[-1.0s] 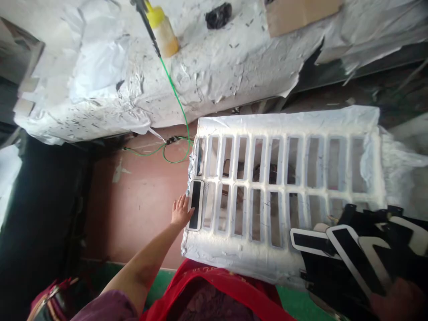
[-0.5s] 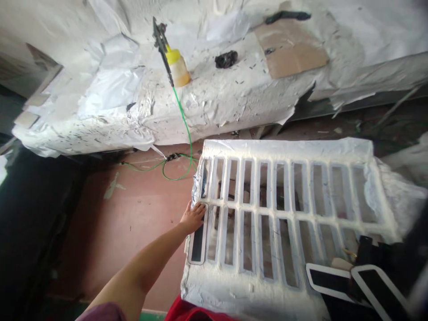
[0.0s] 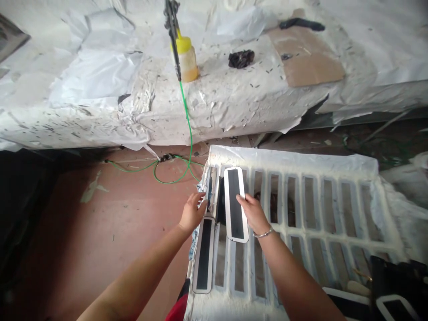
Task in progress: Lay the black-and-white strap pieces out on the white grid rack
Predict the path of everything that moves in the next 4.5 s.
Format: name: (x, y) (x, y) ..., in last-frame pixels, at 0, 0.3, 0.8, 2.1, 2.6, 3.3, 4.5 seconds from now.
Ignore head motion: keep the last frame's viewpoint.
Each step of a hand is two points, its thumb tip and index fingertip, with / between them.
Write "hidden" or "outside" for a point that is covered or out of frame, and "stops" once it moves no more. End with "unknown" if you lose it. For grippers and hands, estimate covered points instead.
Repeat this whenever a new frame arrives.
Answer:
black piece with white-edged strip: hidden (245, 206) (223, 193) (214, 182) (211, 186) stops
left hand: (207, 201)/(206, 194) (218, 213)/(215, 210) (232, 223)/(228, 211) (210, 193)/(210, 195) (207, 194)/(200, 201) (209, 193)/(209, 180) (208, 167)/(208, 168)

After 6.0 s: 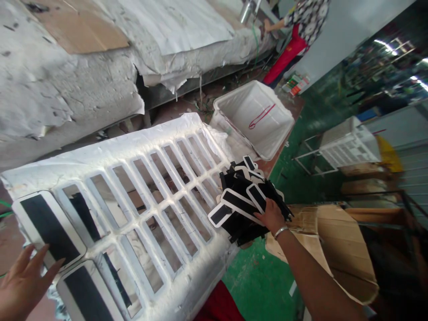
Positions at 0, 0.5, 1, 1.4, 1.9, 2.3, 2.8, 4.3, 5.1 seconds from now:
black piece with white-edged strip: (258, 199) (194, 205) (77, 217) (62, 205) (73, 210) stops
black piece with white-edged strip: (239, 204) (239, 204) (239, 204) (239, 204) (239, 204) (239, 204) (239, 204) (102, 196) (104, 196)

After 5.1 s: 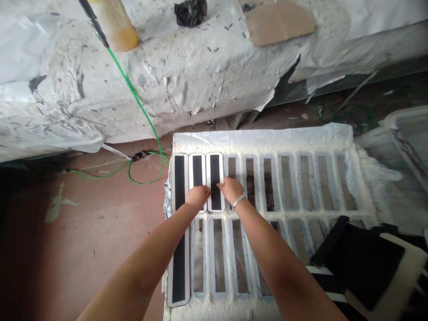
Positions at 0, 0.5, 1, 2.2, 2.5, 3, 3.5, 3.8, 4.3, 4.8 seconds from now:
black piece with plain white strip: (374, 267) (425, 293) (354, 251) (243, 182) (240, 177) (235, 180) (230, 178) (236, 181) stops
left hand: (209, 192)/(206, 195) (216, 211)/(216, 199) (252, 232)/(249, 213) (249, 220)/(247, 196) (247, 209)/(246, 189) (227, 194)/(228, 193) (225, 191)/(224, 193) (227, 191)/(226, 195) (224, 192)/(223, 196) (227, 194)/(225, 199)
right hand: (217, 185)/(222, 186) (323, 239)/(342, 234) (362, 260)/(365, 271) (248, 188)/(252, 192) (245, 180)/(248, 185) (238, 183)/(243, 185) (231, 187)/(233, 185) (235, 187)/(238, 190) (233, 186)/(237, 189) (234, 187)/(242, 193)

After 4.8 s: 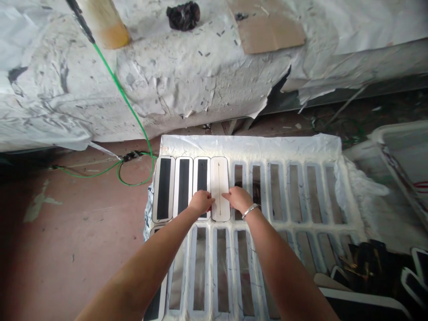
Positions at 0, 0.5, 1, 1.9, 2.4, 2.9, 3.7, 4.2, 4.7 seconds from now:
black piece with white-edged strip: hidden hidden hidden hidden outside (189, 304) (178, 264) (175, 266) (174, 260)
left hand: (213, 200)/(211, 205) (214, 200)/(212, 205) (214, 201)/(208, 199) (220, 262)/(221, 245) outside (151, 294)/(155, 275) (171, 271)/(169, 279) (166, 274)/(163, 283) (169, 283)/(175, 263)

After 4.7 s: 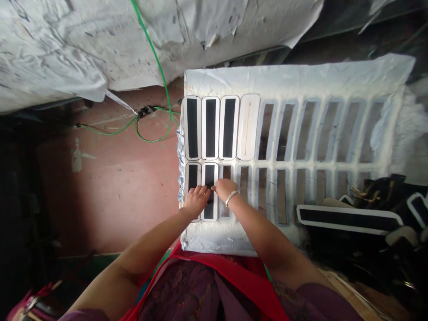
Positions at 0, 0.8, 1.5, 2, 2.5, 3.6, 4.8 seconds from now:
black piece with white-edged strip: (348, 218) (342, 219) (286, 212) (244, 207) (240, 197) (230, 193) (229, 188)
left hand: (207, 203)/(210, 192) (211, 216)/(213, 203) (213, 213)/(215, 201) (223, 213)/(225, 199) (228, 203)/(230, 196) (221, 201)/(217, 204) (228, 231)/(226, 220)
right hand: (212, 188)/(218, 189) (352, 225)/(353, 232) unknown

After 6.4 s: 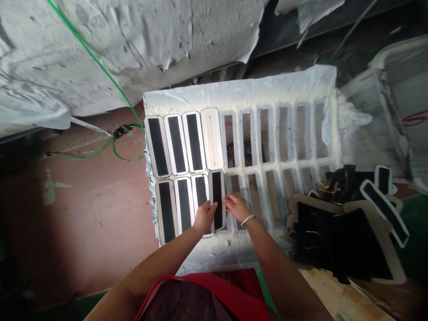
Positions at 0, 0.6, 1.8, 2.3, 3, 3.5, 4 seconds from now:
black piece with white-edged strip: (320, 234) (320, 234) (320, 234) (334, 240) (255, 237) (229, 215) (254, 207)
left hand: (217, 202)/(215, 209) (215, 206)/(212, 214) (216, 222)/(214, 207) (229, 234)/(221, 217) (254, 231)/(257, 223) (227, 210)/(223, 221) (255, 199)/(249, 210)
right hand: (222, 197)/(224, 203) (223, 203)/(230, 210) (226, 202)/(234, 207) (336, 254)/(349, 246) (301, 247)/(285, 230) (244, 211)/(243, 206) (261, 194)/(243, 201)

